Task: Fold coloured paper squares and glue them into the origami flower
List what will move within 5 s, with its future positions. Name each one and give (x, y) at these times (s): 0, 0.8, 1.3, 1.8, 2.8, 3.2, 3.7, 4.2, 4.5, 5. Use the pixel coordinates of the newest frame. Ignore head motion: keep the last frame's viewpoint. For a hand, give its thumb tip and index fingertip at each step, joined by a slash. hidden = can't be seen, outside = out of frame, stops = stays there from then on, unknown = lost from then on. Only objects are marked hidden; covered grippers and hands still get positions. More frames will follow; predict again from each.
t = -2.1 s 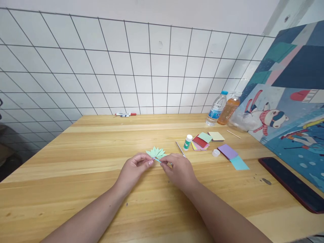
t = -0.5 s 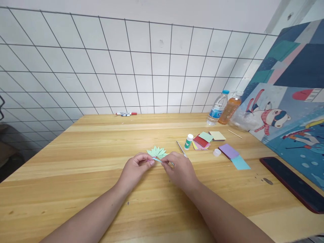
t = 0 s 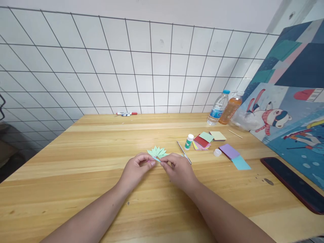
green origami leaf cluster: (157, 153) (161, 154) (157, 158) (156, 166) (158, 169) (161, 173) (160, 173) (159, 175) stops
green and white glue stick: (189, 142) (189, 142) (189, 142) (189, 142) (189, 142) (190, 141) (180, 151) (169, 160) stops
thin light blue paper strip: (157, 159) (167, 156) (171, 157) (172, 158) (172, 158) (172, 158) hidden hidden hidden hidden
left hand: (156, 162)/(155, 161) (156, 168)/(158, 153) (155, 167)/(157, 166) (154, 168)/(157, 164) (156, 175)/(162, 166) (160, 179)/(165, 170) (160, 182)/(164, 171) stops
right hand: (163, 163)/(159, 162) (171, 158)/(168, 156) (178, 154)/(176, 156) (196, 140)/(195, 145) (192, 144)/(206, 130) (185, 143)/(186, 141) (178, 148)/(180, 149) (164, 160)/(168, 161) (161, 162)/(166, 162) (161, 162)/(166, 161)

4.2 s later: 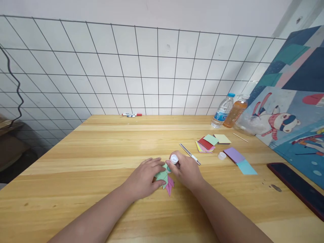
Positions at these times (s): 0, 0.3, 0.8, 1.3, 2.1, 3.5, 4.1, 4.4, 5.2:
green origami leaf cluster: (163, 175) (163, 177) (163, 177) (163, 176) (162, 175) (163, 178) (163, 178) (163, 178) (165, 165)
green and white glue stick: (173, 161) (171, 161) (171, 161) (172, 159) (171, 162) (168, 162) (167, 162) (167, 162) (181, 153)
left hand: (164, 183)/(169, 170) (163, 183)/(169, 171) (163, 183)/(169, 172) (163, 182)/(168, 173) (163, 181)/(166, 164) (161, 173)/(167, 162) (162, 173)/(164, 159) (162, 173)/(165, 160) (169, 187)/(171, 181)
right hand: (168, 161)/(172, 162) (166, 163)/(170, 163) (166, 162)/(170, 162) (167, 161)/(171, 161) (166, 164)/(170, 163) (162, 165)/(165, 163) (160, 165)/(163, 161) (160, 165)/(163, 162) (183, 149)/(182, 149)

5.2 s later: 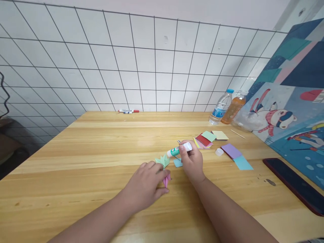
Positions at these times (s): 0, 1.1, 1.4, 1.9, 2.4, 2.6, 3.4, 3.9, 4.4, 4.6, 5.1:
green origami leaf cluster: (162, 163) (163, 166) (159, 164) (158, 162) (159, 163) (159, 163) (165, 168) (166, 170) stops
green and white glue stick: (179, 150) (173, 156) (169, 158) (165, 158) (166, 156) (166, 156) (171, 154) (167, 157) (170, 153) (174, 150) (167, 158)
left hand: (166, 184)/(168, 178) (164, 186)/(166, 173) (165, 186)/(166, 172) (165, 187)/(167, 174) (165, 188)/(166, 173) (165, 188)/(166, 173) (158, 185)/(164, 174) (162, 186)/(169, 170) (164, 184)/(165, 178) (162, 178)/(160, 179) (167, 195)/(167, 182)
right hand: (181, 146)/(180, 147) (170, 155)/(171, 155) (164, 159)/(166, 158) (160, 160)/(163, 157) (160, 159)/(163, 156) (160, 159)/(164, 156) (168, 154)/(169, 153) (161, 159)/(164, 157) (164, 154)/(167, 152) (170, 151)/(172, 149) (161, 160)/(163, 157)

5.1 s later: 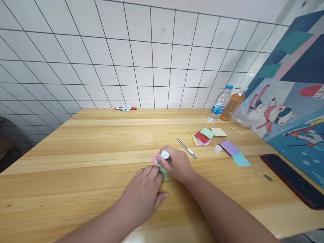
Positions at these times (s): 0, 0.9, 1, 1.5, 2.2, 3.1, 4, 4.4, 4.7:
green origami leaf cluster: (163, 169) (162, 170) (163, 170) (165, 168) (164, 170) (164, 168) (164, 167) (165, 168) (157, 165)
green and white glue stick: (165, 155) (163, 154) (164, 154) (171, 149) (163, 155) (168, 151) (167, 149) (172, 146) (173, 148)
left hand: (165, 192)/(165, 180) (164, 191)/(165, 175) (165, 191)/(166, 175) (169, 193)/(165, 177) (169, 193)/(166, 180) (168, 194)/(166, 180) (167, 195)/(166, 178) (167, 189)/(166, 177) (156, 167)/(155, 166)
right hand: (158, 157)/(161, 155) (157, 158)/(161, 155) (157, 158)/(161, 155) (165, 149)/(168, 148) (157, 158)/(160, 155) (163, 152)/(165, 150) (162, 151)/(164, 148) (172, 145)/(173, 144) (172, 146)/(174, 146)

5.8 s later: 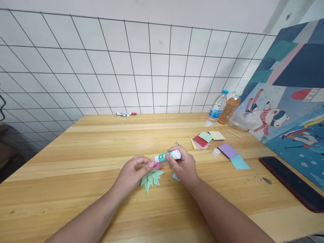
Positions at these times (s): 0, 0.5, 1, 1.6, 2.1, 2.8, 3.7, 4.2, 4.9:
green origami leaf cluster: (151, 178) (151, 178) (152, 181) (151, 185) (151, 185) (153, 189) (155, 176) (157, 179) (155, 172)
pink origami flower bud: (157, 166) (157, 166) (157, 166) (154, 157) (144, 151) (141, 155) (142, 155) (145, 158) (148, 176)
green and white glue stick: (168, 157) (177, 143) (185, 140) (189, 145) (171, 154) stops
left hand: (154, 163)/(154, 167) (144, 154)/(144, 158) (149, 171)/(141, 180) (152, 157)/(152, 159) (141, 150)/(140, 154) (142, 187)/(159, 177) (137, 154)/(139, 153) (142, 158)/(145, 157) (144, 169)/(145, 169)
right hand: (167, 157)/(169, 153) (177, 145)/(181, 141) (181, 144)/(183, 138) (179, 145)/(180, 141) (165, 160)/(165, 153) (181, 149)/(180, 147) (159, 175)/(155, 166) (161, 177)/(161, 177) (158, 166)/(160, 167)

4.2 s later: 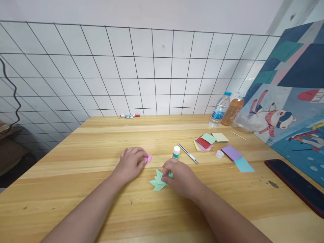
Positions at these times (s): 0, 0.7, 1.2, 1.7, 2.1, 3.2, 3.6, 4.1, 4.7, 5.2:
green origami leaf cluster: (160, 180) (158, 173) (160, 181) (158, 181) (157, 180) (152, 169) (157, 161) stops
pink origami flower bud: (148, 159) (151, 177) (150, 179) (148, 178) (148, 179) (145, 175) (145, 175) (145, 182) (144, 179) (152, 178)
green and white glue stick: (176, 153) (176, 153) (176, 153) (176, 153) (176, 153) (176, 153) (176, 153) (176, 153) (174, 150) (161, 173)
left hand: (146, 159)/(148, 158) (148, 169)/(148, 169) (149, 171)/(148, 173) (152, 164)/(148, 173) (152, 172)/(148, 172) (143, 162)/(146, 160) (143, 161)/(138, 164) (145, 178)/(148, 175) (137, 186)/(144, 173) (150, 184)/(151, 173)
right hand: (164, 178)/(164, 178) (161, 166)/(162, 168) (164, 174)/(166, 175) (162, 174)/(163, 175) (160, 173)/(162, 174) (190, 149)/(195, 158) (171, 168)/(169, 169) (176, 163)/(170, 157) (173, 157)/(172, 145) (159, 171)/(161, 172)

